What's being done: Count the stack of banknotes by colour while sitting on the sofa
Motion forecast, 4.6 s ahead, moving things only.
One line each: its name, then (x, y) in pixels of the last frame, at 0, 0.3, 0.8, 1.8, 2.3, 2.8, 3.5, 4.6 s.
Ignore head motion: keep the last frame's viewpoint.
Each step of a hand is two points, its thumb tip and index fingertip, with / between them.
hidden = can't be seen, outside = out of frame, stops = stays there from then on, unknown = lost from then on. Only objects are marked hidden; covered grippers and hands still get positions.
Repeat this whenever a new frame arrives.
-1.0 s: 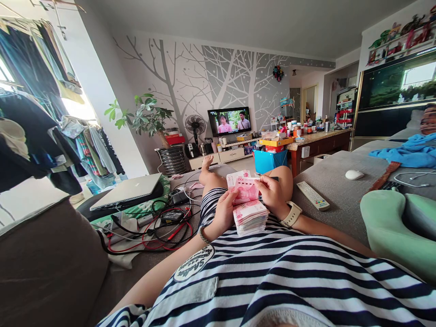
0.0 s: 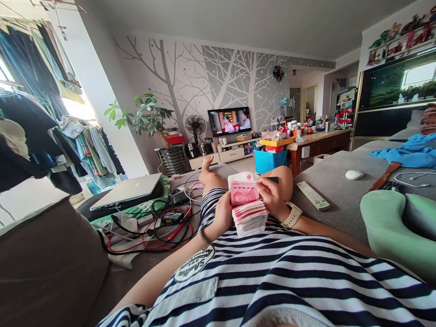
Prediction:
right hand: (255, 184)/(259, 195) (256, 184)/(259, 194) (257, 186)/(258, 196) (254, 180)/(259, 182) (256, 181)/(260, 191) (256, 184)/(257, 194) (256, 185)/(257, 195) (256, 187)/(257, 198)

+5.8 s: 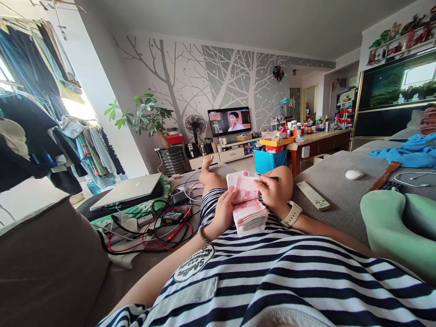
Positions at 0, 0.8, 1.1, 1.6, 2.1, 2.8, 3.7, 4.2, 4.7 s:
stack of pink and purple banknotes: (247, 202) (247, 202) (247, 203) (247, 203) (246, 202) (247, 202) (245, 205) (251, 200) (242, 194)
left hand: (240, 189)/(238, 193) (233, 199)/(237, 200) (238, 198)/(237, 201) (239, 200)/(238, 200) (234, 190)/(237, 199) (240, 188)/(240, 193) (227, 179)/(236, 179) (227, 172)/(239, 172) (243, 191)/(252, 172)
right hand: (253, 181)/(261, 191) (255, 185)/(259, 195) (254, 185)/(256, 195) (255, 186)/(255, 194) (256, 188)/(253, 198) (252, 181)/(254, 184) (252, 186)/(252, 191) (253, 194)/(245, 192) (244, 191)/(242, 189)

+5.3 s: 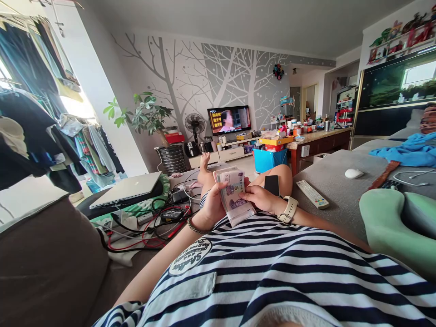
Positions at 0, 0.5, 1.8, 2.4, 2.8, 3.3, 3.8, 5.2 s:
stack of pink and purple banknotes: (234, 194) (224, 193) (226, 200) (226, 201) (227, 199) (227, 199) (234, 193) (261, 182)
left hand: (229, 183)/(238, 172) (219, 181)/(224, 168) (219, 184)/(221, 169) (218, 186)/(221, 168) (218, 186)/(217, 167) (221, 186)/(217, 165) (235, 187)/(230, 162) (256, 189)/(258, 179)
right hand: (237, 196)/(237, 202) (241, 212)/(241, 192) (240, 224)/(242, 208) (240, 226)/(242, 208) (238, 216)/(235, 211) (236, 215)/(237, 214) (234, 190)/(228, 190) (258, 185)/(246, 183)

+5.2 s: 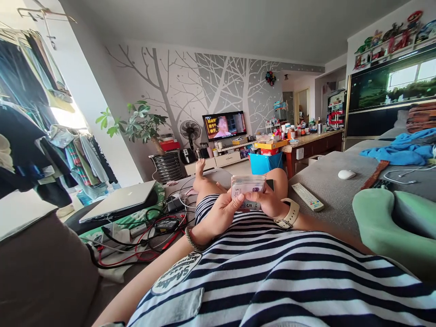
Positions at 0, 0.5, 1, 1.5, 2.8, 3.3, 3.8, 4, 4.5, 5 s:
stack of pink and purple banknotes: (248, 191) (245, 177) (247, 187) (233, 182) (233, 193) (233, 193) (232, 194) (236, 202) stops
left hand: (243, 197)/(246, 188) (243, 180)/(244, 185) (242, 190)/(247, 190) (230, 183)/(231, 179) (229, 191)/(232, 185) (228, 192)/(233, 185) (228, 192)/(233, 185) (230, 192)/(236, 186) stops
right hand: (244, 194)/(233, 192) (243, 169)/(233, 181) (243, 171)/(236, 178) (247, 175)/(240, 183) (240, 186)/(245, 190) (240, 188)/(240, 194) (240, 188)/(240, 198) (243, 185)/(242, 195) (239, 185)/(248, 191) (242, 183)/(248, 189)

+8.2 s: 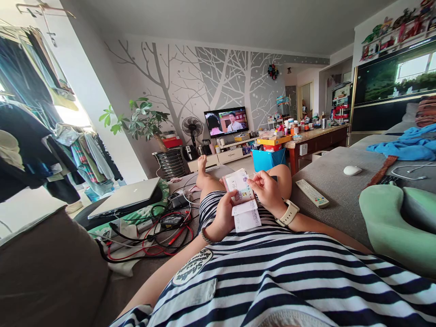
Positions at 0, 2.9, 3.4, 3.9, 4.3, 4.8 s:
right hand: (246, 181)/(254, 184) (248, 183)/(247, 187) (247, 184)/(248, 192) (249, 182)/(252, 193) (244, 184)/(253, 189) (247, 183)/(251, 189)

